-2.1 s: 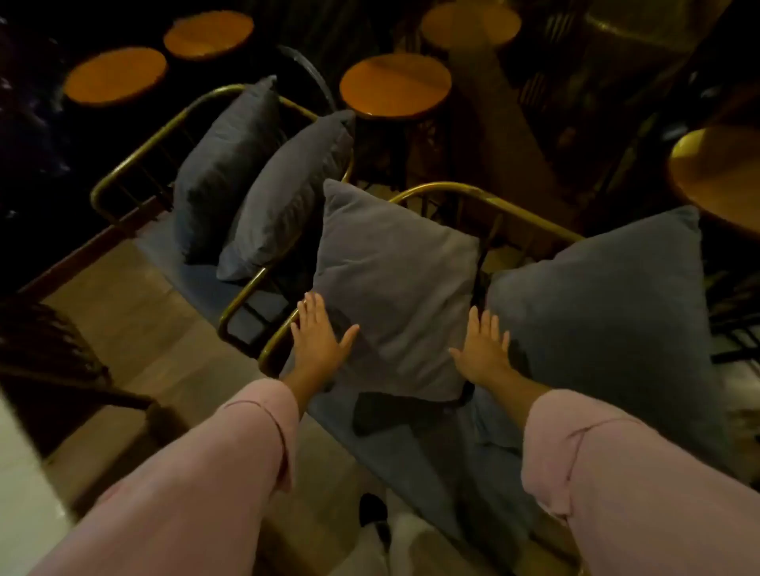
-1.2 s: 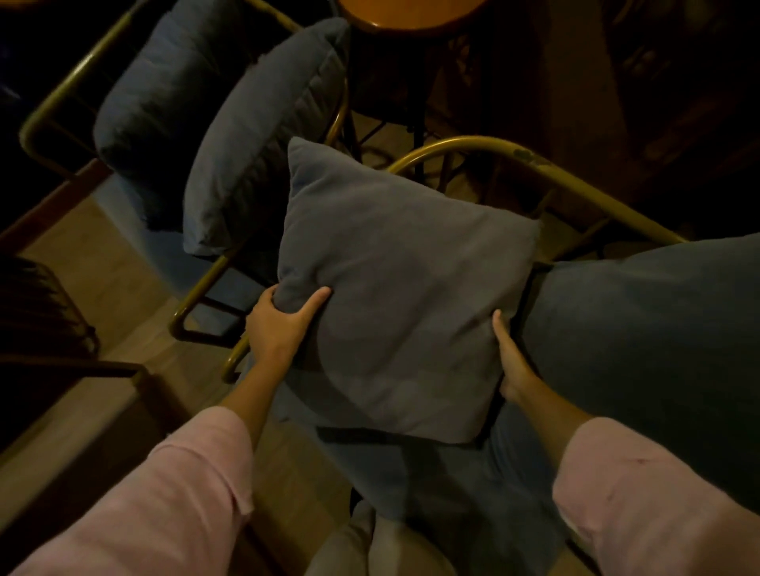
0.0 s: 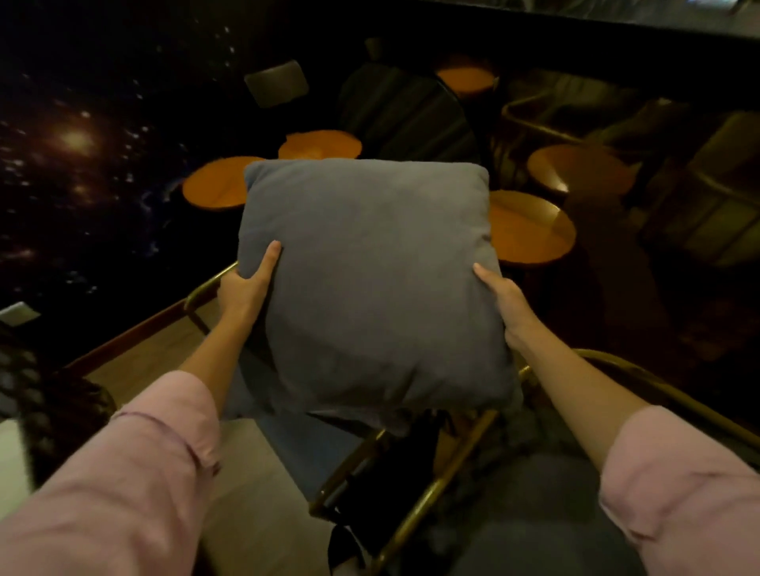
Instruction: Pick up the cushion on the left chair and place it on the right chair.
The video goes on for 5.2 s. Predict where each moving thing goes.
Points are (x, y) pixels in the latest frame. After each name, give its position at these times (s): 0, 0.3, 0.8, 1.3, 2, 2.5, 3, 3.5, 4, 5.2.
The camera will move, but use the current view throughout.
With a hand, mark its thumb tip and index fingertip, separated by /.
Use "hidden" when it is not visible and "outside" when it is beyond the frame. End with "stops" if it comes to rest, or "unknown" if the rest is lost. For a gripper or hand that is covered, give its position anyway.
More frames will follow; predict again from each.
grey square cushion: (374, 285) (373, 303) (377, 297) (377, 297) (377, 297) (377, 297) (377, 297) (377, 297) (377, 297) (381, 307)
left hand: (276, 240)/(262, 261) (287, 229)/(270, 234) (357, 226)/(342, 210) (579, 417)/(564, 378) (672, 566)/(653, 567) (685, 544)/(684, 571) (586, 507)/(563, 501) (520, 559)/(507, 550) (519, 548)/(490, 496) (280, 223)/(270, 251)
right hand: (469, 263)/(468, 274) (428, 250)/(444, 273) (474, 297)/(480, 309) (714, 543)/(715, 548) outside outside outside outside outside (422, 250)/(449, 281)

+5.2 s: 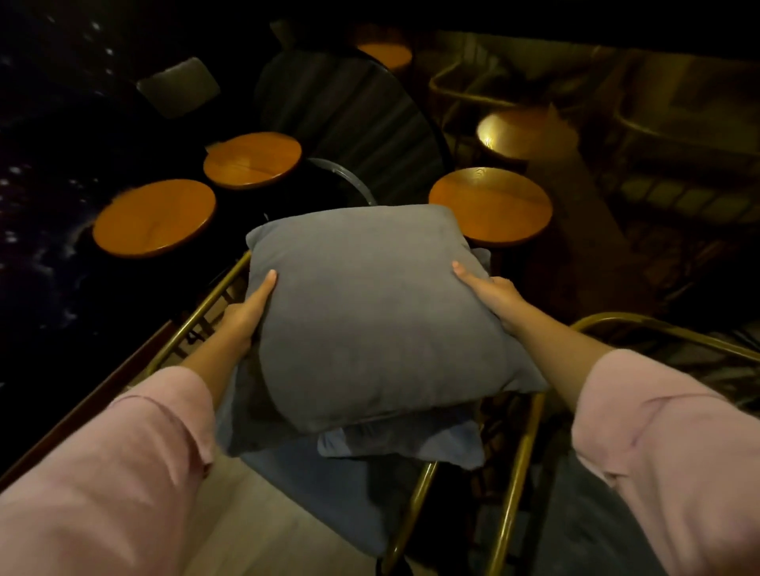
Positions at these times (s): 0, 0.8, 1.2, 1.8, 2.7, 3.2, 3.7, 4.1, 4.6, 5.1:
grey square cushion: (374, 318) (637, 328) outside (719, 387) (749, 352) stops
grey square cushion: hidden (502, 337) (502, 337) (502, 337) (502, 337) (327, 306) (320, 313) (332, 326) (357, 317) (500, 360)
left hand: (276, 267)/(258, 298) (632, 253)/(581, 258) outside/(724, 276) (759, 319)/(677, 305) (380, 361)/(356, 345) (290, 357)/(281, 364) (273, 340)/(276, 357) (269, 334)/(282, 352) (276, 313)/(284, 328) (386, 283)/(396, 290)
right hand: (452, 260)/(471, 283) outside outside outside (552, 352)/(545, 357) (360, 311)/(385, 310) (332, 299)/(385, 286) (343, 302)/(380, 286) (397, 297)/(424, 274) (666, 399)/(658, 360)

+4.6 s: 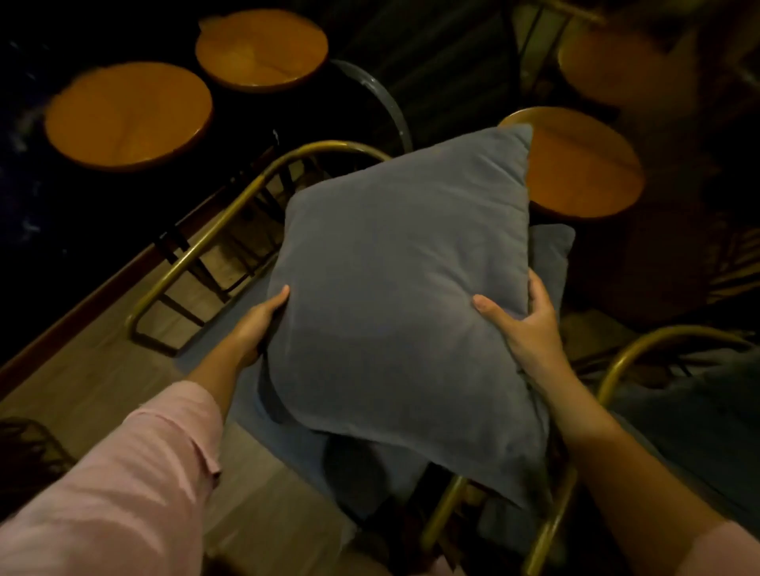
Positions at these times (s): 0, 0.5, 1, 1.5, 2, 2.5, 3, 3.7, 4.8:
grey square cushion: (404, 303) (641, 433) outside outside outside stops
grey square cushion: (549, 261) (549, 261) (549, 261) (549, 261) (549, 261) (549, 261) (459, 335) (358, 351) (355, 329)
left hand: (296, 281)/(302, 296) (506, 305)/(507, 309) outside outside (643, 535)/(633, 488) (359, 345)/(345, 328) (367, 324)/(375, 339) (266, 286)/(265, 307) (332, 326)/(333, 294)
right hand: (472, 295)/(506, 261) outside outside outside outside (477, 360)/(550, 347) (467, 356)/(553, 341) (394, 393)/(452, 380) (416, 422)/(475, 425)

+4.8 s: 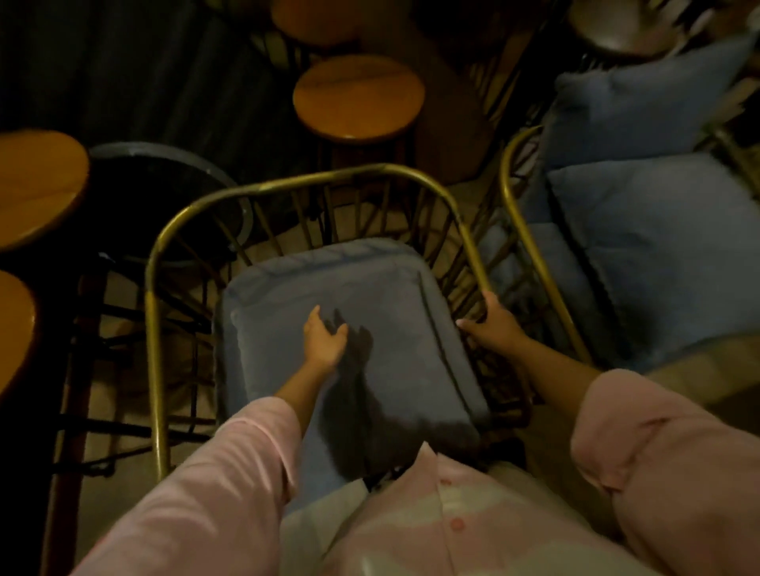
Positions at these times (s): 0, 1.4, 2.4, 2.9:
grey square cushion: (671, 249) (642, 268) (520, 225) (330, 200)
left hand: (344, 329)/(317, 312) (643, 216)/(574, 222) (450, 182)/(426, 197) (222, 151)/(197, 176)
right hand: (458, 322)/(484, 290) outside/(756, 244) (676, 166)/(627, 180) (433, 137)/(425, 152)

